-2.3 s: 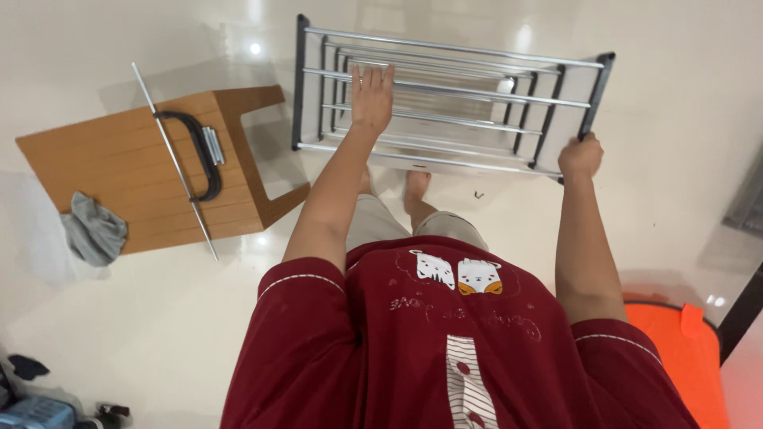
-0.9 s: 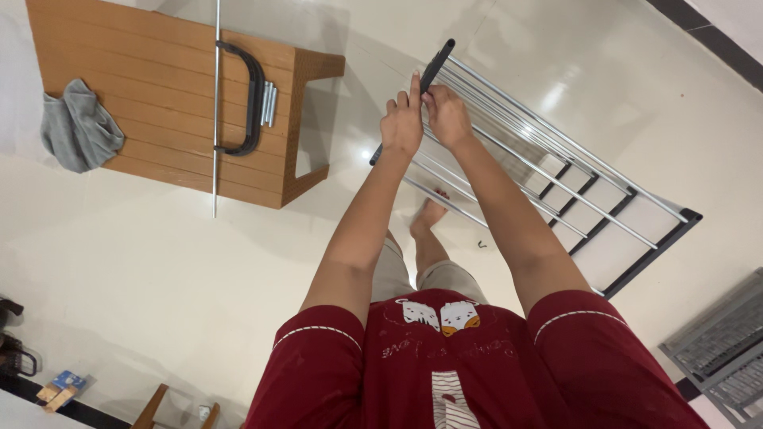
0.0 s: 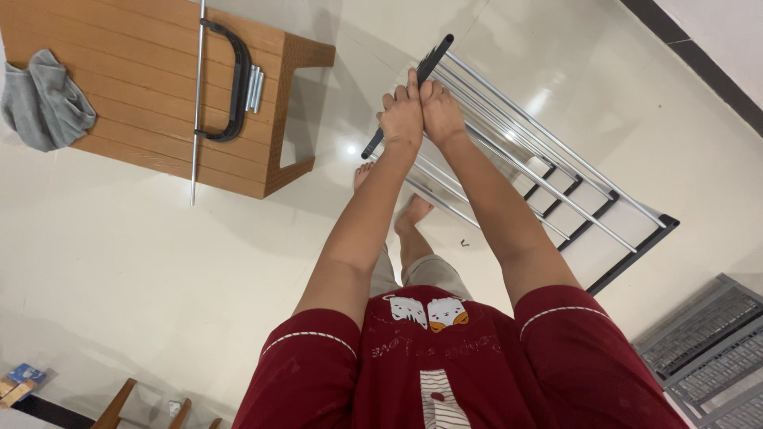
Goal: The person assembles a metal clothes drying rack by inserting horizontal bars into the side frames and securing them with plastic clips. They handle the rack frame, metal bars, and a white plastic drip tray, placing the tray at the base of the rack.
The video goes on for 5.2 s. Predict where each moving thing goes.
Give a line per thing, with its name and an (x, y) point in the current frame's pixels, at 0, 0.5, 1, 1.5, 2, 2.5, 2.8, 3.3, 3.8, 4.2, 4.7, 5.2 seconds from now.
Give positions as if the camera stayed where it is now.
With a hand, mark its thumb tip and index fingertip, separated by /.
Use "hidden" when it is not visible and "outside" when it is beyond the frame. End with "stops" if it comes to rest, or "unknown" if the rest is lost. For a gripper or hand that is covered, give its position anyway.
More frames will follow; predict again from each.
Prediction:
metal rack with black side frames: (513, 173) (498, 181) (498, 184) (504, 182) (499, 175) (499, 186) (509, 212) (512, 227) (504, 218) (502, 219) (498, 222) (494, 218)
translucent white plastic tray: (451, 203) (450, 216) (450, 221) (452, 217) (442, 217) (444, 230) (461, 258) (462, 268) (424, 258) (387, 230) (387, 220) (383, 218)
left hand: (412, 108)/(410, 70) (416, 106)/(416, 71) (407, 116)/(432, 73) (412, 115)/(439, 85) (372, 113)/(370, 105) (368, 142)/(370, 136) (389, 197)/(389, 185) (375, 199)/(376, 194) (301, 158)/(297, 156) (301, 154)/(302, 150) (293, 138)/(295, 120) (297, 141)/(299, 134)
right hand: (426, 106)/(427, 93) (426, 106)/(431, 93) (427, 105)/(435, 89) (427, 105)/(435, 100) (417, 152)/(416, 137) (383, 174)/(382, 161) (420, 218)/(422, 194) (543, 336)/(566, 311) (539, 329)/(565, 305) (484, 273)/(486, 255) (493, 293)/(493, 285) (495, 285)/(492, 280)

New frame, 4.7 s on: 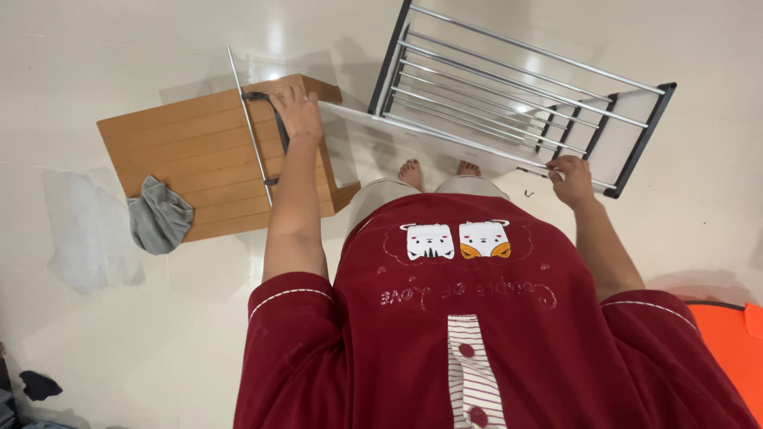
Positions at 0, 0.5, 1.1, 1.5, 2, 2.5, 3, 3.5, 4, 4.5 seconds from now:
metal rack with black side frames: (517, 98) (512, 97) (518, 96) (519, 97) (503, 115) (503, 115) (503, 115) (481, 152) (300, 166) (300, 166)
translucent white plastic tray: (411, 135) (408, 135) (393, 124) (335, 112) (302, 105) (274, 106) (277, 111) (245, 122) (238, 109) (292, 99)
left hand: (314, 111)/(310, 97) (316, 109)/(317, 105) (359, 114)/(360, 110) (273, 93)/(270, 82) (270, 86)/(264, 76) (271, 87)/(266, 78) (294, 108)/(294, 92) (263, 113)/(266, 96) (222, 104)/(220, 96) (260, 99)/(262, 92)
right hand: (550, 171)/(546, 164) (549, 166)/(544, 163) (553, 161)/(545, 162) (555, 163)/(549, 163) (476, 132)/(470, 117) (389, 132)/(391, 125) (394, 137)/(395, 131) (442, 173)/(436, 154) (392, 146)/(398, 129) (340, 138)/(339, 119)

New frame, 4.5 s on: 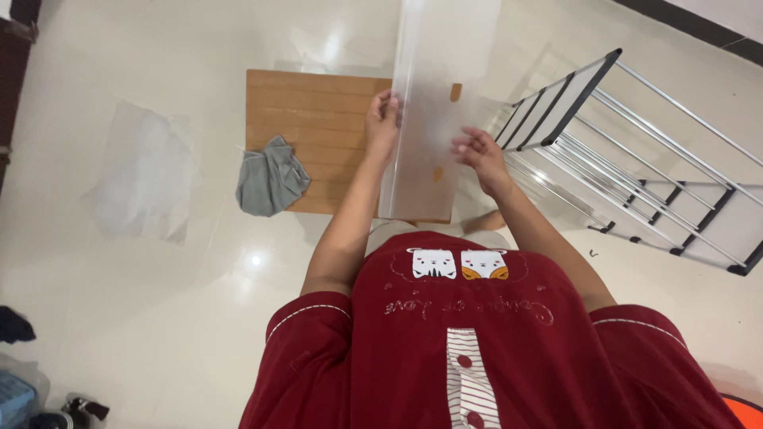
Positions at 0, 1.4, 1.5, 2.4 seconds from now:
translucent white plastic tray: (439, 101) (316, 124) (289, 117) (362, 137)
left hand: (396, 98)/(397, 91) (342, 154)/(353, 139) (338, 159)/(344, 145) (293, 186)/(301, 178)
right hand: (462, 147)/(463, 129) (399, 191)/(389, 174) (401, 187)/(393, 171) (377, 179)/(383, 160)

